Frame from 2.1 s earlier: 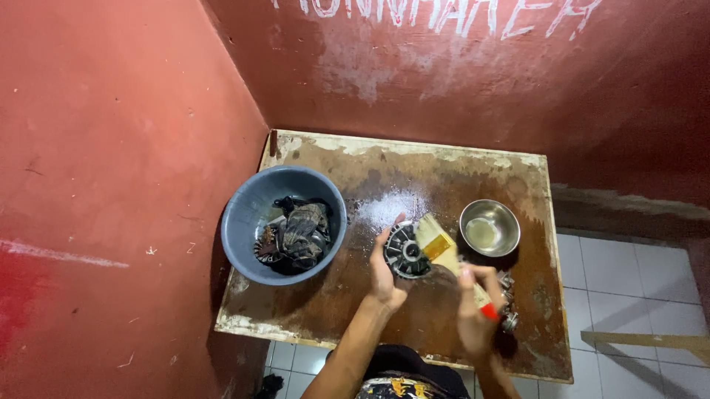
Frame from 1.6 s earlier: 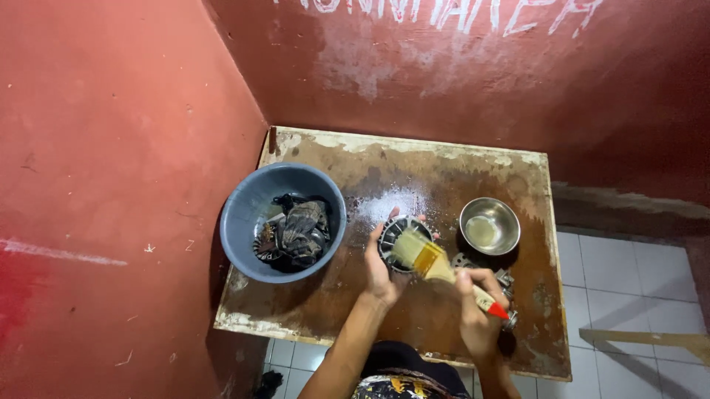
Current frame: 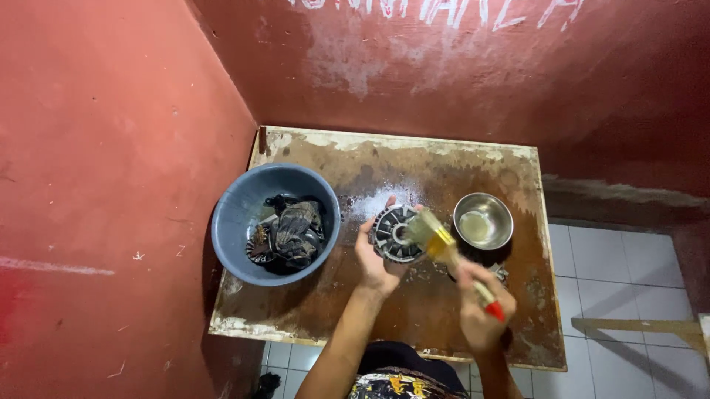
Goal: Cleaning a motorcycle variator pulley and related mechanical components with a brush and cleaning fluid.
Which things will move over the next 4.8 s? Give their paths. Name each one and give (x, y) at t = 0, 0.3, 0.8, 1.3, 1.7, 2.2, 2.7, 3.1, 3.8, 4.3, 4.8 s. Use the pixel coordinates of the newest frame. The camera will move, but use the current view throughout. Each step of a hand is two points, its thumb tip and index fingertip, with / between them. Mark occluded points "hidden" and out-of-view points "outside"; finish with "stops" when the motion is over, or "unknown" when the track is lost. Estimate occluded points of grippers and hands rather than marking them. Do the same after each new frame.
paintbrush with red-tipped wooden handle: (454, 259) (458, 261) (430, 280) (478, 280) (424, 281) (463, 249) (424, 277) (429, 268) (432, 258) (422, 278) (461, 262)
small metal variator pulley: (398, 234) (402, 238) (403, 236) (403, 244) (420, 236) (415, 237) (413, 240) (411, 245) (405, 243) (404, 234) (405, 236)
left hand: (372, 217)/(396, 196) (375, 218)/(400, 197) (374, 206)/(414, 206) (385, 219)/(404, 217) (391, 222)/(407, 214) (387, 221)/(408, 213) (378, 224)/(396, 216) (380, 229)/(399, 221) (375, 227)/(394, 214) (377, 223)/(389, 203) (391, 230)/(399, 223)
right hand: (453, 281)/(450, 272) (454, 281)/(453, 273) (451, 284)/(448, 278) (504, 304)/(510, 293) (440, 286)/(442, 276) (445, 269)/(451, 256) (433, 280)/(436, 267) (432, 273)/(433, 262) (425, 272)/(426, 258) (439, 283)/(439, 272) (452, 283)/(454, 274)

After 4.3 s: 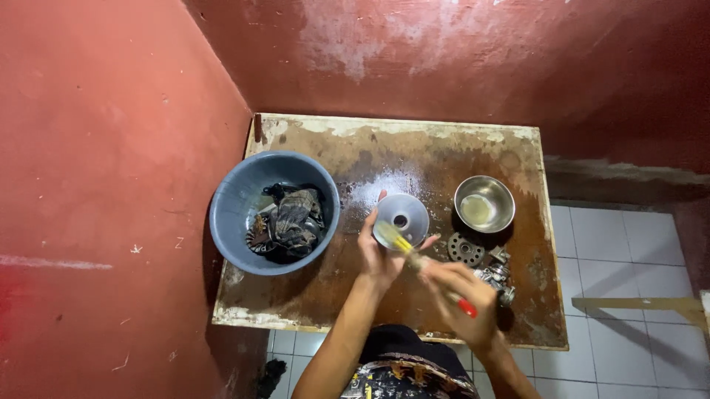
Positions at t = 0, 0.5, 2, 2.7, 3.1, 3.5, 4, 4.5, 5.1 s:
paintbrush with red-tipped wooden handle: (422, 265) (460, 248) (576, 336) (502, 283) (423, 258) (363, 257) (378, 262) (404, 258) (411, 250)
small metal variator pulley: (401, 222) (404, 223) (446, 262) (469, 271) stops
large finned pulley drive face: (261, 234) (261, 234) (261, 234) (261, 234) (261, 234) (277, 227) (273, 225) (291, 225) (282, 220)
dirty dark rag: (296, 219) (296, 219) (296, 219) (296, 219) (296, 219) (296, 219) (296, 219) (296, 219) (314, 210)
left hand: (373, 211)/(385, 191) (389, 218)/(397, 210) (428, 262)/(415, 257) (397, 234)/(398, 228) (315, 211)/(312, 205) (289, 243)/(274, 226) (287, 248)/(269, 224) (295, 244)/(290, 229) (293, 226)/(279, 212)
right hand: (438, 269)/(438, 259) (451, 269)/(453, 260) (593, 346)/(589, 346) (519, 289)/(521, 288) (435, 256)/(434, 253) (379, 251)/(375, 249) (393, 254)/(391, 256) (420, 249)/(417, 251) (427, 243)/(424, 245)

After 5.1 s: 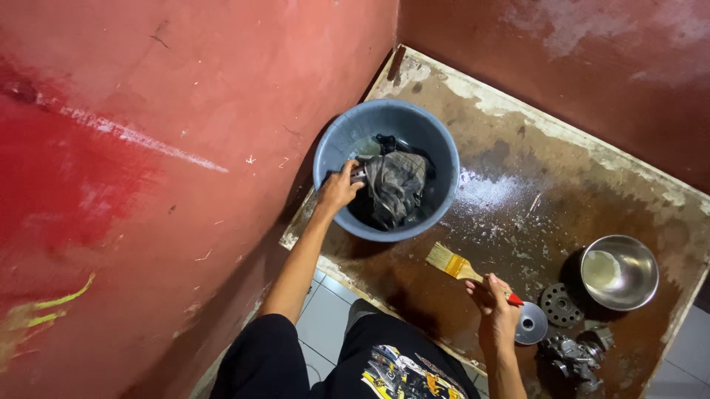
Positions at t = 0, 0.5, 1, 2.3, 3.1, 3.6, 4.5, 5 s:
paintbrush with red-tipped wooden handle: (472, 275) (479, 276) (513, 279) (516, 340) (600, 351) (546, 347) (535, 361) (578, 355)
large finned pulley drive face: (356, 177) (351, 188) (394, 199) (621, 336) (640, 361) (673, 398) outside outside
dirty dark rag: (394, 186) (388, 188) (400, 220) stops
left hand: (362, 185)/(355, 165) (355, 176)/(340, 169) (373, 184)/(381, 175) (501, 242)/(537, 256) (510, 249)/(545, 255) (497, 243)/(559, 269) (505, 253)/(558, 277) (501, 250)/(558, 266)
right hand: (494, 278)/(487, 277) (502, 279)/(495, 278) (544, 291)/(536, 286) (538, 360)/(545, 357) (567, 374)/(579, 373) (544, 372)/(555, 369) (549, 377)/(560, 375) (574, 390)/(579, 389)

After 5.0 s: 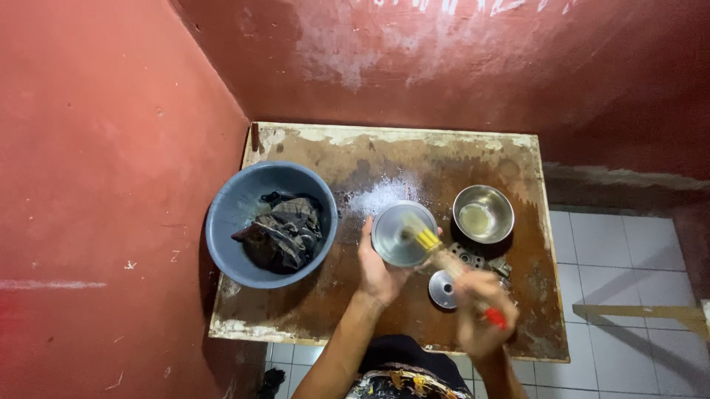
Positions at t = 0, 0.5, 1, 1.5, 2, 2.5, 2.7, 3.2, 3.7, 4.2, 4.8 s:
paintbrush with red-tipped wooden handle: (446, 260) (465, 247) (423, 290) (431, 272) (457, 254) (460, 259) (433, 287) (442, 275) (459, 250) (451, 252) (463, 229)
large finned pulley drive face: (404, 233) (403, 233) (392, 231) (403, 230) (407, 230) (398, 223) (396, 221) (400, 219) (396, 215) (400, 226) (412, 219)
left hand: (365, 216)/(411, 208) (364, 217)/(411, 208) (355, 215)/(404, 204) (365, 214)/(415, 206) (366, 213)/(414, 203) (358, 211)/(406, 197) (356, 209)/(403, 195) (358, 206)/(406, 192) (356, 203)/(401, 190) (362, 207)/(406, 197) (371, 208)/(412, 198)
right hand: (456, 287)/(457, 284) (458, 278)/(459, 275) (448, 299)/(447, 292) (451, 288)/(454, 279) (454, 287)/(456, 284) (457, 291)/(459, 288) (452, 294)/(455, 292) (458, 289)/(460, 285) (456, 286)/(460, 278) (443, 283)/(448, 274) (450, 267)/(451, 258)

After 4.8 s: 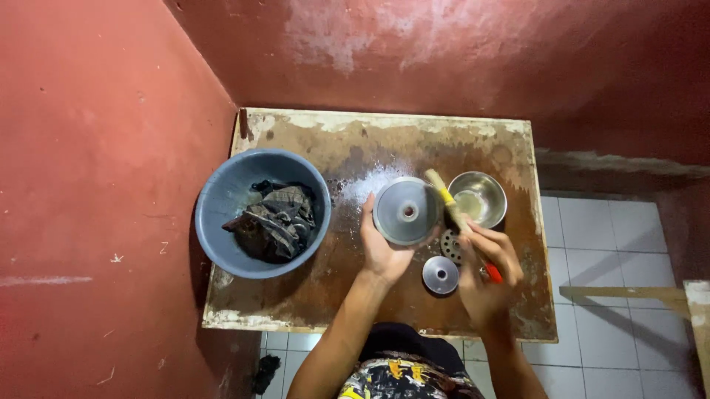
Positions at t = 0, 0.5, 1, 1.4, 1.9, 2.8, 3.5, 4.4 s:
paintbrush with red-tipped wooden handle: (459, 219) (422, 261) (425, 255) (444, 238) (433, 263) (426, 258) (494, 232) (470, 234)
large finned pulley drive face: (407, 211) (405, 216) (397, 211) (398, 215) (392, 227) (394, 221) (360, 244) (384, 235)
left hand: (365, 200)/(407, 189) (366, 198)/(414, 191) (363, 199)/(407, 188) (361, 200)/(403, 189) (363, 197)/(397, 187) (369, 197)/(397, 179) (361, 240)/(366, 235) (357, 226)/(389, 216)
right hand: (447, 258)/(448, 249) (435, 275)/(436, 270) (443, 268)/(445, 261) (439, 267)/(441, 259) (446, 270)/(450, 263) (439, 272)/(438, 266) (506, 228)/(506, 229) (489, 242)/(475, 238)

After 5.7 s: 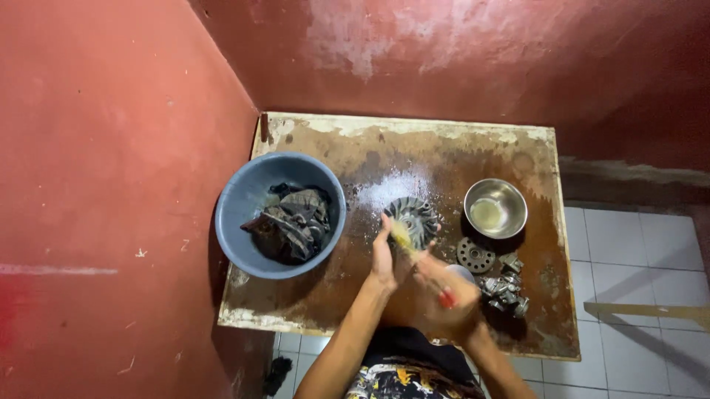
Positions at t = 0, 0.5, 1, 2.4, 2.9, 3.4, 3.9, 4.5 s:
paintbrush with red-tipped wooden handle: (416, 256) (455, 236) (431, 253) (420, 268) (435, 246) (454, 239) (414, 267) (412, 263)
right hand: (435, 266)/(435, 252) (454, 257)/(452, 248) (442, 271)/(440, 259) (437, 277)/(436, 270) (442, 268)/(441, 261) (441, 268)/(441, 259) (430, 278)/(429, 270) (432, 271)/(430, 264)

